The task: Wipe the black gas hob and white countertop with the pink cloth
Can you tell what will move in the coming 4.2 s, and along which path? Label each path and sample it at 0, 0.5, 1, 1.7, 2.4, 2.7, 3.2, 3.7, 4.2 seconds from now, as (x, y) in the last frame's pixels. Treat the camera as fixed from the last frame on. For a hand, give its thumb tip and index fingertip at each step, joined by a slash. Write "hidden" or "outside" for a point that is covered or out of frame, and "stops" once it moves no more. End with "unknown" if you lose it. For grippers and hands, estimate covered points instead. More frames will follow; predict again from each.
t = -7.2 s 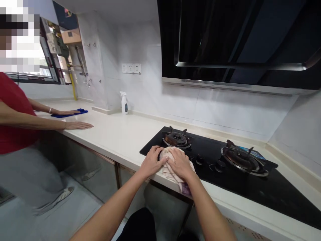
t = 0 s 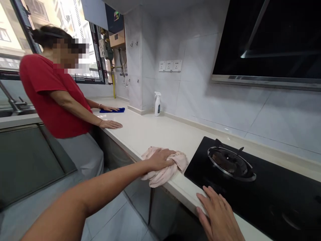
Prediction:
pink cloth: (164, 165) (152, 163) (180, 180) (227, 215) (237, 217) (244, 227) outside outside (218, 202)
left hand: (173, 160)/(175, 152) (161, 156)/(160, 149) (185, 168)/(187, 156) (266, 234)/(261, 204) (198, 176)/(197, 169) (197, 175)/(194, 169) (194, 184)/(194, 175) (192, 181)/(196, 179) (190, 182)/(193, 179)
right hand: (200, 209)/(197, 196) (201, 213)/(198, 196) (221, 215)/(214, 200) (268, 222)/(258, 211) (210, 203)/(212, 189) (229, 213)/(225, 201) outside outside (200, 207)/(200, 198)

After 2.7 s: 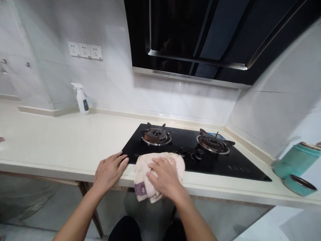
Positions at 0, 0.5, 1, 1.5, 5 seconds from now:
pink cloth: (158, 175) (238, 177) (216, 184) (143, 171) hidden
left hand: (127, 159)/(127, 156) (123, 167)/(125, 160) (121, 166)/(126, 162) (118, 168)/(123, 164) (123, 169)/(127, 168)
right hand: (148, 172)/(148, 167) (230, 167)/(227, 166) (204, 176)/(205, 176) (129, 182)/(129, 175) unknown

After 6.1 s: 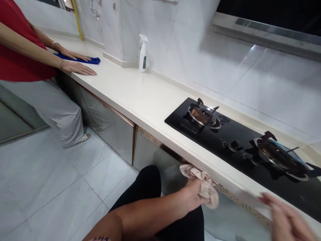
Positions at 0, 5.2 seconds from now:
pink cloth: (202, 185) (141, 140)
left hand: (207, 176)/(205, 179) (145, 130)/(141, 129)

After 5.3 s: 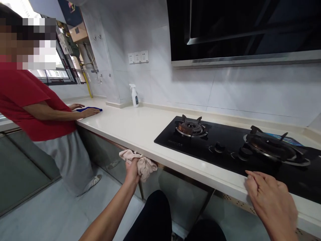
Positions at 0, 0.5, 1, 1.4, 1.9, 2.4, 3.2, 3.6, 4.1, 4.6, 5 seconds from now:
pink cloth: (139, 163) (148, 149) (163, 157) (166, 158) (147, 152) (138, 145) (213, 178) (226, 184) (150, 153) (143, 149) (175, 165)
left hand: (140, 156)/(135, 153) (157, 150)/(150, 139) (175, 161)/(167, 146) (171, 167)/(168, 150) (139, 157)/(137, 148) (129, 154)/(126, 156) (224, 198)/(216, 184) (231, 210)/(222, 193) (151, 156)/(147, 157) (140, 147)/(138, 143) (183, 170)/(175, 163)
right hand: (252, 180)/(246, 173) (252, 178)/(247, 174) (249, 179)/(246, 174) (171, 164)/(168, 155) (147, 157)/(148, 147) (134, 146)/(135, 141) (224, 192)/(219, 180) (229, 193)/(229, 182) (155, 167)/(149, 152) (210, 173)/(209, 158) (210, 175)/(209, 159)

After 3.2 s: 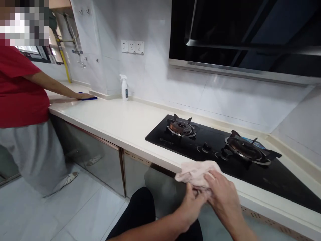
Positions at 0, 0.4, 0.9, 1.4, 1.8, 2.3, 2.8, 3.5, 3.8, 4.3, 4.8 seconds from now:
pink cloth: (199, 176) (210, 181) (140, 151) (132, 147) (165, 164) (126, 146) (143, 155) (172, 169) (157, 163) (138, 154) (175, 182)
left hand: (209, 194)/(201, 181) (213, 204)/(206, 189) (141, 154)/(135, 155) (130, 144)/(127, 141) (172, 169)/(164, 162) (128, 141)/(124, 141) (148, 151)/(138, 149) (175, 168)/(167, 166) unknown
right hand: (207, 188)/(204, 177) (211, 189)/(212, 179) (144, 166)/(139, 151) (196, 172)/(196, 157) (196, 173)/(196, 158) (201, 175)/(198, 159) (196, 169)/(195, 158) (197, 166)/(193, 158) stops

